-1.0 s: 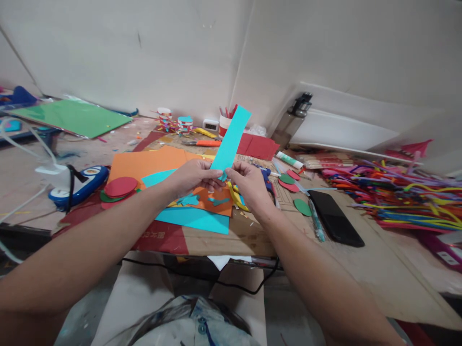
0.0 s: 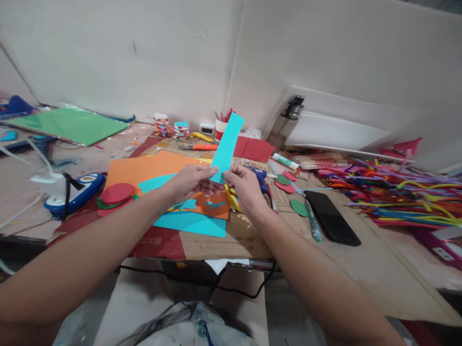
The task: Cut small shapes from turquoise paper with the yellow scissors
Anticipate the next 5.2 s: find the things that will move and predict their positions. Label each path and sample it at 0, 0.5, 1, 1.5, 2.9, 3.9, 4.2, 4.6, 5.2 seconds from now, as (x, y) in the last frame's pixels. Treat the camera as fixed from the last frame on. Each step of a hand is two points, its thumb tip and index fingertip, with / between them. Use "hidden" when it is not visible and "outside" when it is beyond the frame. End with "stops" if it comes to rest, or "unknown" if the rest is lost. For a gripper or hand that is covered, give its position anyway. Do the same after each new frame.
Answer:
long turquoise paper strip: (227, 148) (225, 144) (222, 144) (204, 134) (207, 132) (212, 137) stops
left hand: (219, 168)/(222, 181) (226, 179)/(221, 182) (218, 176)/(216, 179) (203, 163)/(200, 166) (199, 167)/(204, 161) (200, 172)/(205, 168) (199, 172)/(205, 168) (199, 174)/(205, 170) (198, 175)/(203, 171)
right hand: (223, 173)/(228, 176) (223, 174)/(227, 178) (226, 168)/(229, 174) (243, 198)/(235, 186) (221, 188)/(226, 188) (220, 191)/(229, 194) stops

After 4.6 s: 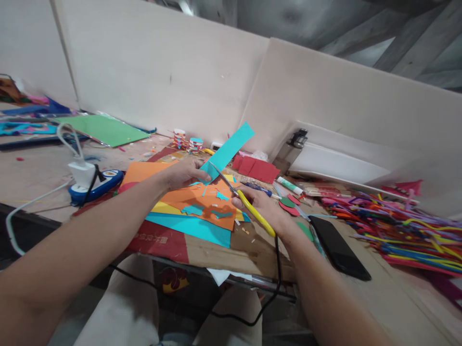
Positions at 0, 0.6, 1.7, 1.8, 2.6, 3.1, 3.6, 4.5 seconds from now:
yellow and red handled scissors: (243, 197) (242, 198) (244, 199) (243, 201) (248, 213) stops
long turquoise paper strip: (227, 152) (229, 152) (221, 187) (221, 187) hidden hidden hidden hidden
small turquoise paper square: hidden hidden (211, 171) (211, 169) (230, 181) (227, 181) (230, 183) (236, 181)
left hand: (212, 181)/(217, 179) (211, 182)/(216, 179) (217, 179)/(213, 180) (217, 175)/(213, 176) (236, 187)/(233, 191) (231, 188)/(228, 193) (231, 193)/(227, 198) (233, 185)/(228, 189)
right hand: (230, 200)/(236, 204) (229, 200)/(236, 206) (237, 199)/(240, 198) (240, 201)/(241, 198) (234, 181)/(235, 186) (234, 190)/(235, 190) (232, 190)/(238, 181) (230, 187)/(233, 193)

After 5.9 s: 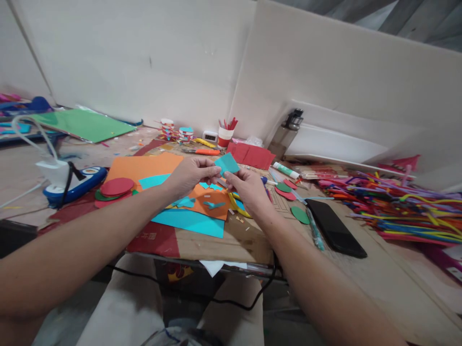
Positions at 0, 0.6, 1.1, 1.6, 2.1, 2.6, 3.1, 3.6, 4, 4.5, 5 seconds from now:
small turquoise paper square: (227, 165) (226, 176) (227, 180) (227, 179) (227, 178) (226, 174) (229, 172) (229, 171) (220, 164) (224, 180) (229, 174)
left hand: (222, 169)/(217, 175) (223, 177)/(217, 180) (226, 182)/(224, 184) (226, 176)/(223, 183) (230, 183)/(225, 185) (224, 175)/(220, 176) (226, 171)/(221, 176) (227, 171)/(220, 175) (217, 161)/(213, 163) (213, 177)/(216, 181) (213, 160)/(212, 158)
right hand: (223, 173)/(227, 181) (230, 168)/(230, 171) (227, 173)/(230, 176) (230, 170)/(230, 176) (231, 172)/(231, 174) (226, 182)/(226, 175) (226, 174)/(227, 178) (221, 176)/(224, 177) (231, 168)/(227, 169) (228, 176)/(225, 181) (236, 173)/(242, 175)

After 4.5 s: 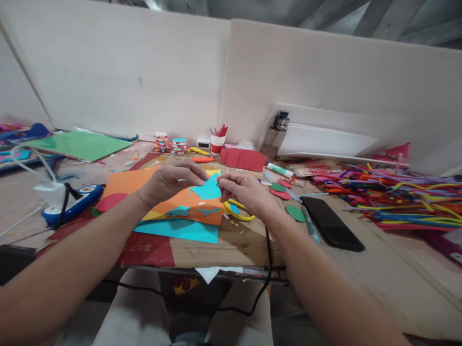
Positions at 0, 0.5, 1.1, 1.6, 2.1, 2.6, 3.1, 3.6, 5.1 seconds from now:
yellow and red handled scissors: (234, 207) (234, 207) (234, 207) (228, 197) (225, 177) (226, 173) (239, 173) (233, 174) (223, 179)
small turquoise paper square: (212, 186) (217, 181) (214, 183) (199, 170) (192, 169) (208, 179) (220, 178) (213, 181) (192, 170)
left hand: (200, 185)/(205, 188) (202, 168)/(201, 166) (214, 188)/(204, 190) (202, 172)/(189, 177) (195, 168)/(181, 172) (209, 180)/(195, 184) (197, 168)/(194, 172) (207, 166)/(205, 181) (190, 170)/(182, 167)
right hand: (217, 183)/(215, 187) (223, 179)/(230, 180) (223, 179)/(223, 180) (232, 201)/(225, 192) (234, 188)/(226, 170) (213, 181)/(220, 170) (226, 176)/(230, 169) (217, 178)/(224, 171) (229, 185)/(224, 174)

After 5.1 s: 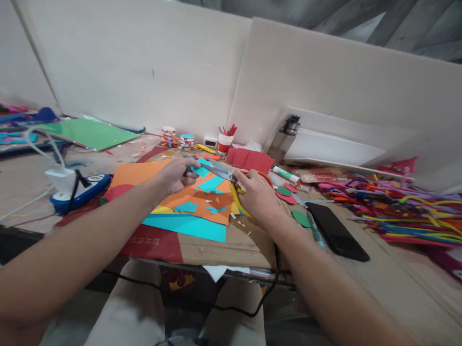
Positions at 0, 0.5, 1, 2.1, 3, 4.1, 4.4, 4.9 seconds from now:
yellow and red handled scissors: (233, 179) (232, 180) (233, 179) (232, 182) (243, 194) (249, 205) stops
small turquoise paper square: (203, 167) (202, 168) (201, 167) (199, 169) (213, 173) (226, 176) (227, 174) (223, 180)
left hand: (201, 167)/(194, 164) (199, 168)/(191, 164) (198, 166)/(192, 162) (197, 167)/(188, 163) (214, 173)/(208, 176) (230, 178)/(228, 177) (229, 175)/(228, 174) (224, 183)/(224, 182)
right hand: (238, 185)/(233, 173) (236, 188)/(231, 175) (237, 186)/(231, 173) (239, 189)/(233, 176) (247, 198)/(248, 191) (215, 187)/(214, 187) (222, 179)/(221, 184) (231, 177)/(231, 173)

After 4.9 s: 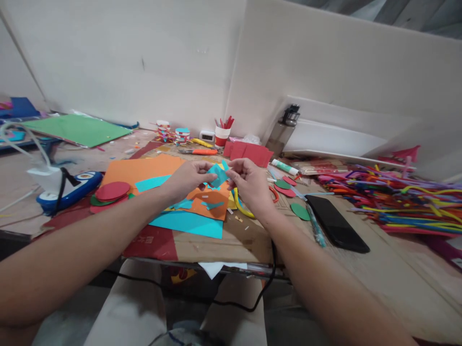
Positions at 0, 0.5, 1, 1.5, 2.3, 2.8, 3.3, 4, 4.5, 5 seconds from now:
small turquoise paper square: (219, 174) (216, 176) (217, 174) (221, 168) stops
right hand: (226, 171)/(227, 167) (223, 171)/(224, 170) (223, 172)/(226, 178) (220, 175)/(223, 178) (223, 168)/(226, 176) (222, 170)/(225, 179) (219, 174)/(224, 181) stops

